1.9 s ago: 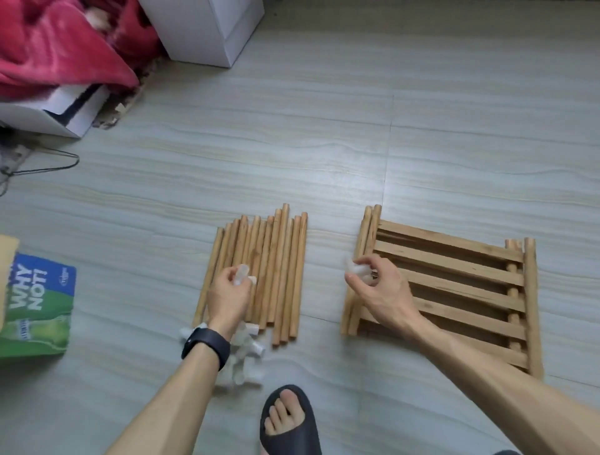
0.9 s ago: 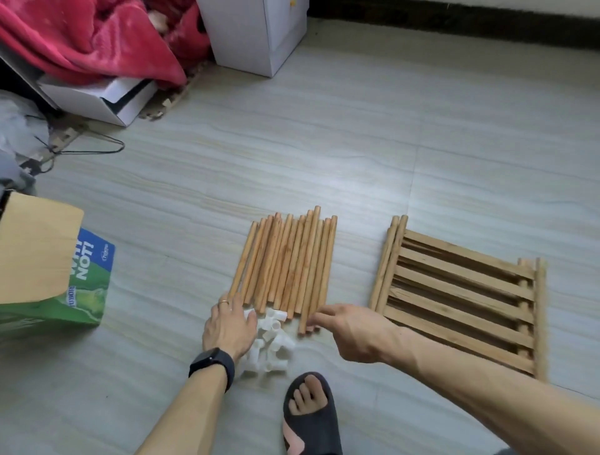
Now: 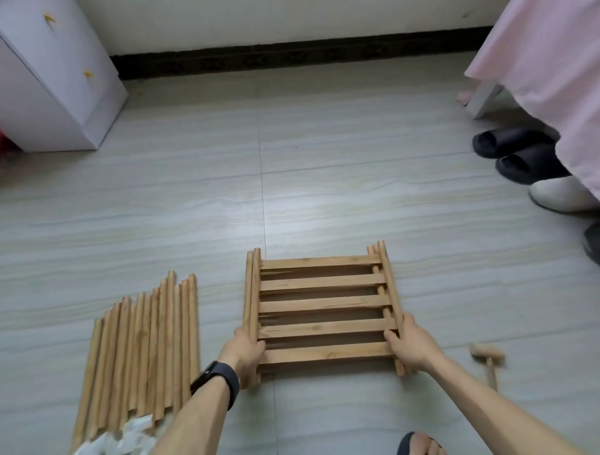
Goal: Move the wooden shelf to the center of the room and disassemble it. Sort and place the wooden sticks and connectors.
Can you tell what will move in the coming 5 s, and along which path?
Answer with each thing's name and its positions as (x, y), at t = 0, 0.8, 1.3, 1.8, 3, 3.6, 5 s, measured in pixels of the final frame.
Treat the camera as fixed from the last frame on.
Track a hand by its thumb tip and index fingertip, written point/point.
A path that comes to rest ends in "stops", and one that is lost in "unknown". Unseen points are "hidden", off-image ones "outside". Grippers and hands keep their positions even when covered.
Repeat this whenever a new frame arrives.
slatted wooden shelf panel: (324, 304) (412, 279) (340, 266) (224, 302) (299, 327) (289, 337) (289, 337)
stack of slatted wooden panels: (322, 314) (405, 292) (399, 291) (400, 285) (449, 267) stops
left hand: (259, 339)/(240, 328) (340, 305)/(328, 299) (263, 255)/(266, 272) (149, 314)/(152, 331) (188, 355)/(191, 343) (159, 448)/(155, 434) (179, 397)/(179, 394)
right hand: (388, 330)/(402, 318) (508, 291)/(504, 306) (439, 280)/(424, 287) (322, 343)/(318, 316) (300, 353)/(303, 336) (293, 400)/(268, 361) (290, 408)/(276, 367)

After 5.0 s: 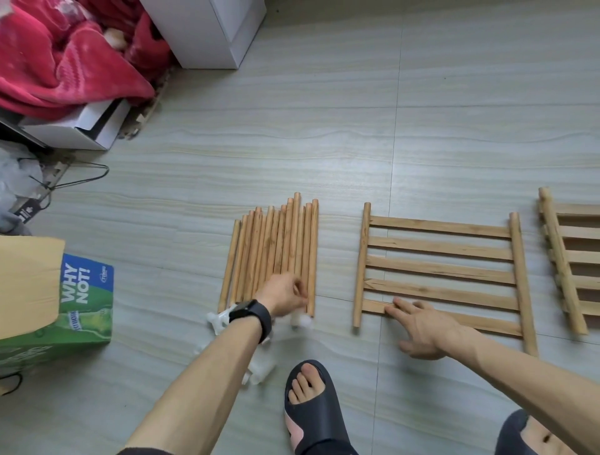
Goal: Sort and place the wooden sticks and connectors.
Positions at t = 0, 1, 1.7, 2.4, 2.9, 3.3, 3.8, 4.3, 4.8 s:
white plastic corner connector: (300, 318) (428, 307) (445, 278) (392, 234) (373, 227) (371, 231) (352, 208) stops
left hand: (304, 299)/(304, 296) (416, 310)/(412, 295) (371, 287)/(359, 260) (370, 254)/(362, 246) (374, 260)/(370, 248) (373, 260)/(370, 249) (346, 225)/(343, 218) (270, 311)/(256, 302) (269, 306)/(267, 302)
right hand: (399, 341)/(386, 303) (434, 322)/(430, 306) (447, 294)/(443, 275) (398, 230)/(391, 225) (382, 225)/(374, 224) (378, 231)/(366, 230) (375, 275)/(384, 249) (359, 312)/(359, 272) (360, 314)/(359, 274)

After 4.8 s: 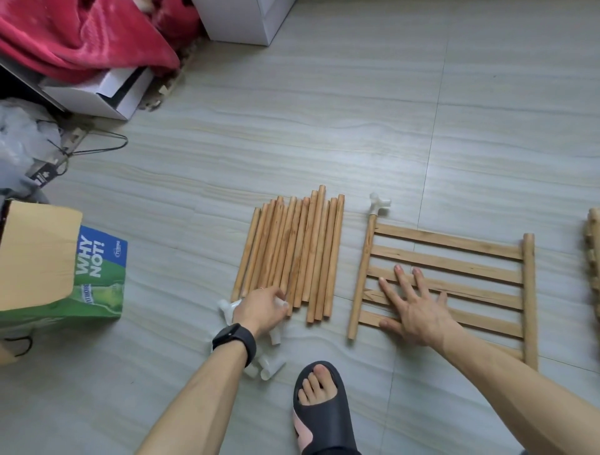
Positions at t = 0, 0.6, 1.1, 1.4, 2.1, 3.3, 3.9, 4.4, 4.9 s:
slatted wooden shelf panel: (445, 288) (445, 288) (445, 288) (445, 288) (445, 288) (445, 288) (445, 288) (439, 297) (434, 299)
white plastic corner connector: (280, 305) (443, 219) outside outside (592, 231) (558, 219) (565, 229) (575, 235) (567, 236)
left hand: (286, 302)/(283, 296) (381, 220)/(386, 248) (466, 251)/(482, 263) (474, 251)/(479, 266) (444, 292)/(438, 264) (442, 303)/(437, 259) stops
right hand: (379, 321)/(381, 279) (402, 237)/(394, 232) (498, 258)/(485, 252) (497, 269)/(494, 262) (542, 235)/(535, 243) (525, 223)/(525, 227) (529, 234)/(526, 238) (520, 287)/(541, 245) (512, 284)/(535, 251)

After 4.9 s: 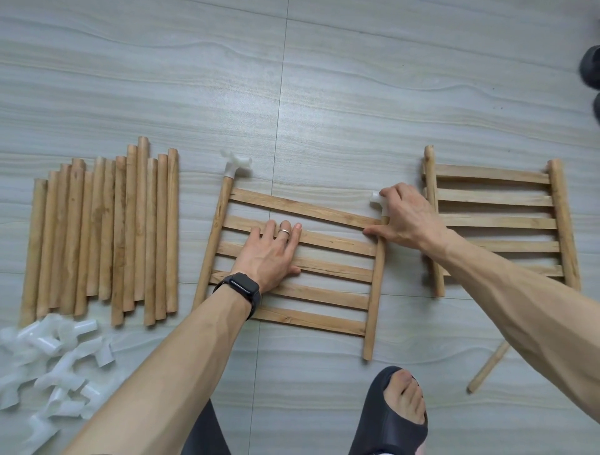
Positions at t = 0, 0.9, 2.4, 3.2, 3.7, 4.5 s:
slatted wooden shelf panel: (294, 263) (307, 257) (322, 225) stops
white plastic corner connector: (380, 200) (377, 258) stops
white plastic corner connector: hidden hidden hidden (261, 307) (262, 306) (245, 316)
left hand: (301, 263)/(296, 218) (255, 257)/(264, 226) (103, 353)/(117, 341) (257, 291)/(265, 304) (265, 310)/(264, 312) (245, 327)/(247, 337)
right hand: (364, 232)/(383, 195) (349, 260)/(348, 226) (325, 278)/(308, 264) (258, 327)/(261, 296) (265, 311)/(272, 324) (244, 316)/(247, 317)

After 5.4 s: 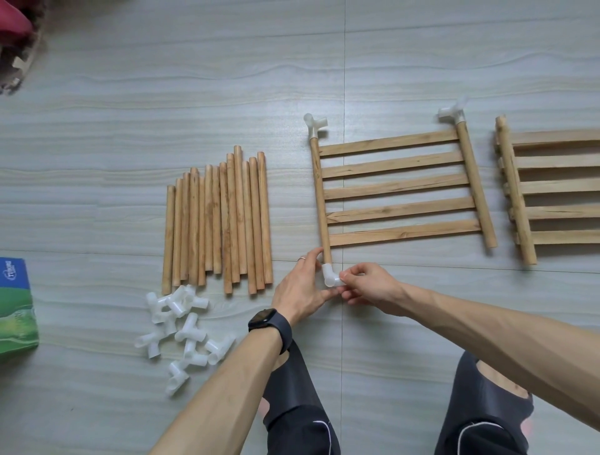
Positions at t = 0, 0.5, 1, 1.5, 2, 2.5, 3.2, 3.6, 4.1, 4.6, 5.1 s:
slatted wooden shelf panel: (397, 186) (396, 183) (395, 178) (401, 188) (413, 191) (414, 196) (390, 194) stops
white plastic corner connector: (331, 277) (325, 266) (322, 255) (326, 263) (334, 266) (343, 280) (313, 269) stops
white plastic corner connector: hidden hidden hidden hidden hidden hidden hidden hidden (249, 276) (493, 235) (480, 271)
left hand: (345, 287)/(323, 247) (330, 273)/(316, 244) (322, 260)/(312, 237) (331, 273)/(316, 223) (326, 270)/(329, 237) (332, 244)/(332, 248) (287, 240)/(290, 233) (181, 300)/(171, 288) (252, 254)/(245, 255) (442, 240)/(436, 237) (403, 260)/(410, 244)
right hand: (341, 273)/(341, 280) (333, 261)/(334, 269) (349, 247)/(351, 216) (330, 278)/(355, 228) (327, 275)/(350, 234) (339, 288)/(350, 250) (325, 275)/(338, 239) (303, 274)/(303, 235) (341, 284)/(347, 257) (451, 243)/(442, 241) (453, 266)/(444, 277)

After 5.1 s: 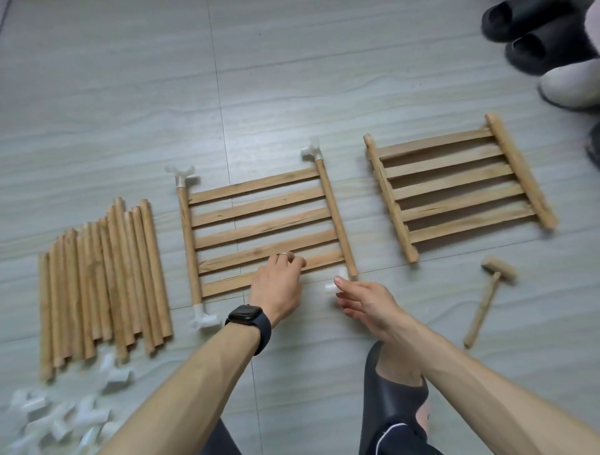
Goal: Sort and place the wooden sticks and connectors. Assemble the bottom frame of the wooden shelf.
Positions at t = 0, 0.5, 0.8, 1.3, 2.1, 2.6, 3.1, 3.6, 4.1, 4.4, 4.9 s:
white plastic corner connector: (203, 318) (203, 318) (203, 318) (203, 318) (203, 318) (203, 318) (203, 318) (210, 305) (210, 305) (208, 306) (200, 306)
white plastic corner connector: (336, 284) (350, 287) (350, 284) (348, 280) (343, 273) stops
round wooden stick: (157, 269) (157, 269) (157, 269) (157, 269) (158, 261) (196, 240) (283, 277) (319, 309) (318, 306) (313, 296) (302, 300)
left hand: (295, 280)/(301, 263) (295, 259)/(303, 252) (292, 259)/(303, 251) (160, 262)/(168, 247) (155, 301)/(156, 309) (201, 270)/(206, 278) (207, 291)/(187, 289) (215, 299)/(211, 311) (213, 299)/(211, 307) (210, 304)/(208, 307) (201, 301)/(201, 305)
right hand: (335, 277)/(336, 288) (349, 284)/(351, 291) (347, 280)/(356, 279) (312, 273)/(324, 260) (268, 295)/(269, 251) (231, 246)/(254, 240) (271, 277)/(278, 284) (290, 308)/(302, 312) (286, 308)/(297, 307) (283, 302)/(289, 297) (276, 305)/(287, 305)

